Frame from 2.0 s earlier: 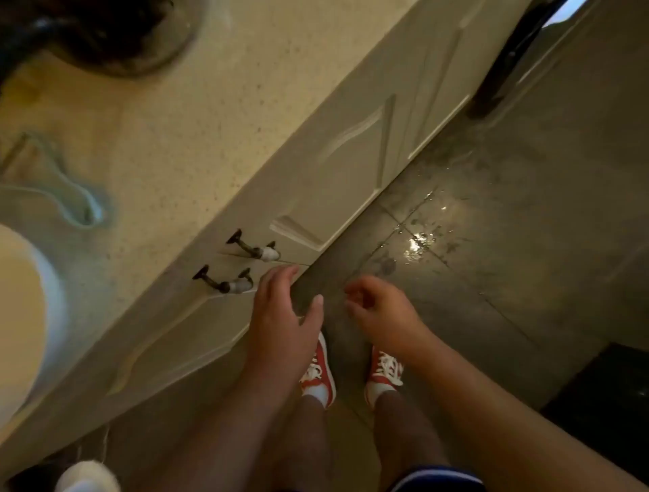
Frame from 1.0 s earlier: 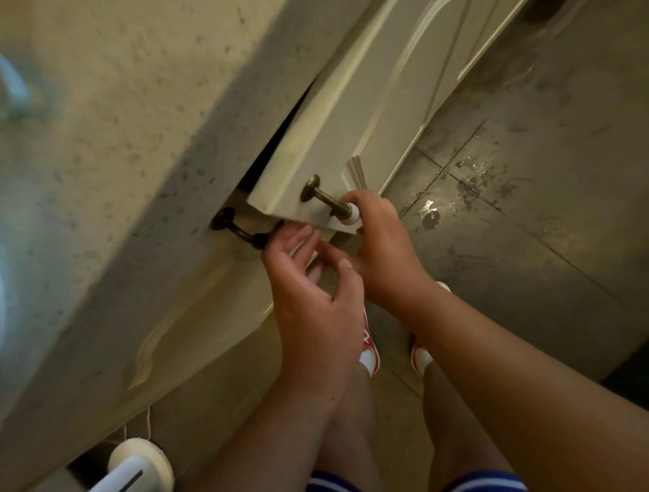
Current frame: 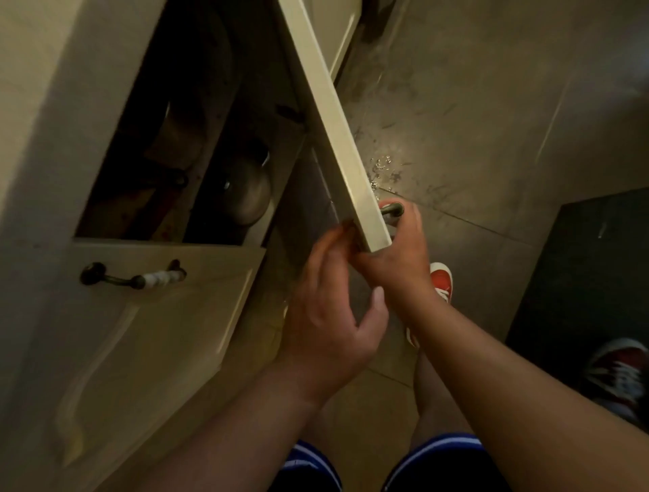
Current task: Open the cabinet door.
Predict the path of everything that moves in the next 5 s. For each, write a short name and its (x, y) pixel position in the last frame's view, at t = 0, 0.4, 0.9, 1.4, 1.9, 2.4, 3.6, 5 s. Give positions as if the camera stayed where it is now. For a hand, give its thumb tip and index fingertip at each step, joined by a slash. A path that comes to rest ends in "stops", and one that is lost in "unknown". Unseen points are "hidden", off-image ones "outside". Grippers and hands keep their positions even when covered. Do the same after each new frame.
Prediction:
cream cabinet door: (319, 132) (372, 59) (419, 3) outside (329, 176) stops
cream cabinet door: (142, 355) (142, 355) (142, 355) (142, 355) (142, 355) (142, 355) (147, 409) hidden
left hand: (381, 285)/(354, 220) (430, 178)/(468, 112) (519, 83)/outside outside (496, 99)/(494, 82) (225, 273)/(222, 267) (238, 309)/(210, 324) unknown
right hand: (344, 243)/(375, 204) (412, 205)/(451, 157) (499, 127)/(508, 121) (533, 35)/(537, 25) (470, 130)/(477, 124) (285, 236)/(279, 231) (226, 293)/(227, 299) unknown

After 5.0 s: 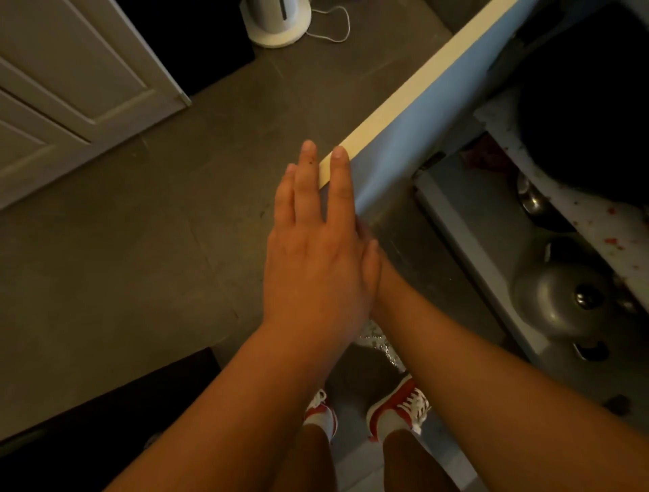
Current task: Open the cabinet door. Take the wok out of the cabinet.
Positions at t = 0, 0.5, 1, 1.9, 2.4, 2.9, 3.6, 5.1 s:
cream cabinet door: hidden hidden (396, 99) (330, 116) stops
black wok with wooden handle: (588, 112) (588, 112) (588, 112) (588, 112) (577, 142) (577, 141) (577, 219) hidden

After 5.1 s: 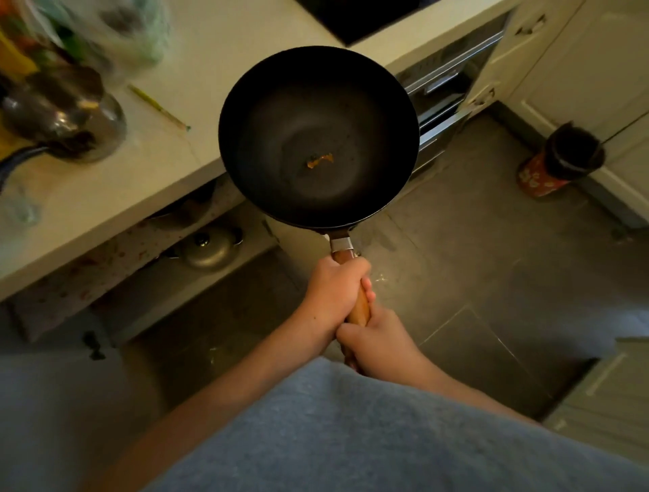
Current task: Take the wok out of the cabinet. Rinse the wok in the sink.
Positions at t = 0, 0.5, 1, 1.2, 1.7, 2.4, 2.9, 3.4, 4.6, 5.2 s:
black wok with wooden handle: (318, 140) (496, 56) outside outside outside outside outside outside outside outside
left hand: (369, 271)/(368, 282) (483, 196)/(487, 196) (578, 131)/(581, 127) (606, 106)/(609, 102) outside outside outside outside outside outside
right hand: (340, 339)/(339, 325) (456, 246)/(460, 245) (542, 153)/(553, 150) (570, 119)/(582, 114) outside outside outside outside outside outside

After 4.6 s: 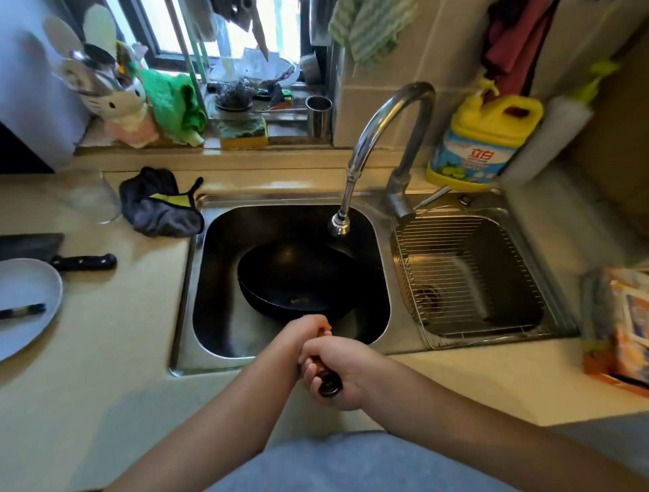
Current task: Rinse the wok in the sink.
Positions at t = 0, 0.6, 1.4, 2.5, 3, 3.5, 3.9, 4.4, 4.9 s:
black wok with wooden handle: (302, 281) (310, 272) (320, 276) (319, 275) (313, 279) (317, 271) (306, 252) (293, 236) (300, 257)
left hand: (328, 331)/(325, 337) (330, 325)/(328, 325) (335, 337)/(336, 343) (342, 328)/(345, 338) (350, 310)/(360, 323) (372, 320)/(378, 324) (374, 312)/(366, 312) (372, 303)/(369, 304) (368, 310)/(368, 316)
right hand: (302, 365)/(305, 360) (323, 335)/(323, 354) (430, 191)/(426, 197) (377, 298)/(377, 318) (339, 345)/(340, 341) (376, 369)/(372, 365) (385, 367)/(374, 354) (392, 360)/(382, 349) (396, 370)/(388, 357)

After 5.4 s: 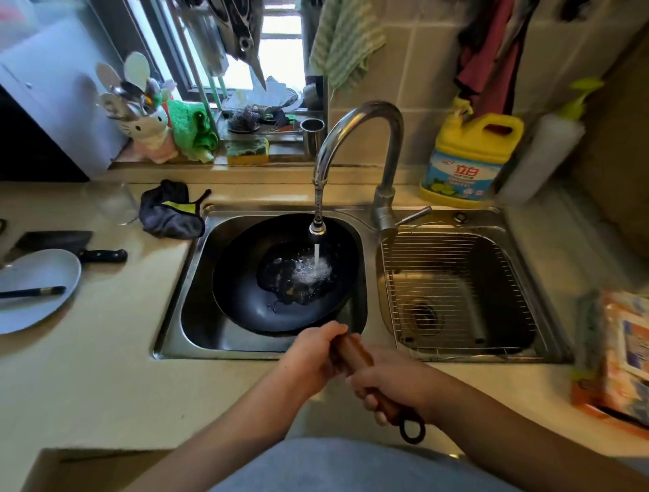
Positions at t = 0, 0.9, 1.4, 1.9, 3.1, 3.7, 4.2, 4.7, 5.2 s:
black wok with wooden handle: (287, 274) (267, 250) (267, 252) (263, 272) (285, 279) (293, 262) (306, 249) (326, 245) (317, 242)
left hand: (346, 328)/(354, 334) (343, 315)/(344, 320) (333, 315)/(328, 324) (328, 322)/(320, 337) (335, 285)/(332, 297) (344, 276)/(337, 287) (350, 272)/(346, 283) (349, 278)/(347, 287) (344, 272)/(341, 280)
right hand: (349, 386)/(340, 372) (353, 378)/(344, 363) (345, 380)/(340, 368) (333, 388)/(333, 378) (334, 312)/(329, 319) (342, 288)/(332, 297) (343, 272)/(326, 285) (337, 273)/(313, 289) (329, 267)/(310, 280)

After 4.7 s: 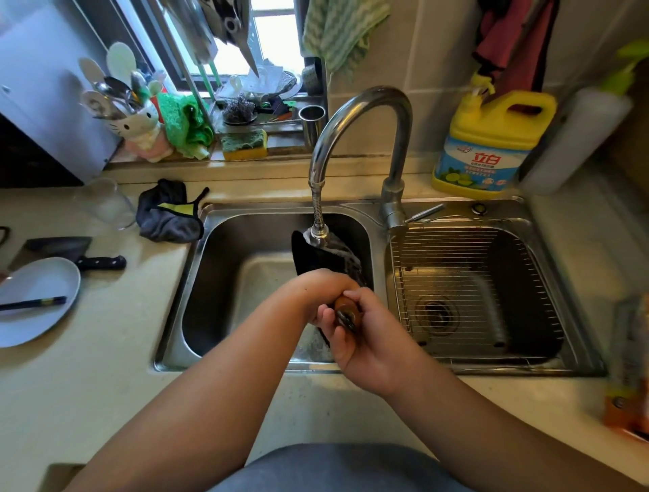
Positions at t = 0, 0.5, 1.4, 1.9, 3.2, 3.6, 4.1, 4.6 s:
black wok with wooden handle: (324, 256) (315, 253) (284, 284) (279, 284) (258, 286) (236, 290) (206, 261) (211, 285)
left hand: (352, 288)/(350, 300) (347, 282)/(342, 292) (309, 313)/(311, 317) (301, 315)/(301, 316) (295, 303)/(300, 314) (287, 313)/(289, 323) (276, 316)/(275, 324) (283, 338)/(273, 351)
right hand: (336, 289)/(310, 306) (327, 284)/(306, 298) (280, 336)/(283, 350) (406, 228)/(401, 238) (264, 338)/(264, 341) (254, 359)/(252, 358) (220, 399)/(226, 388) (266, 434)/(267, 422)

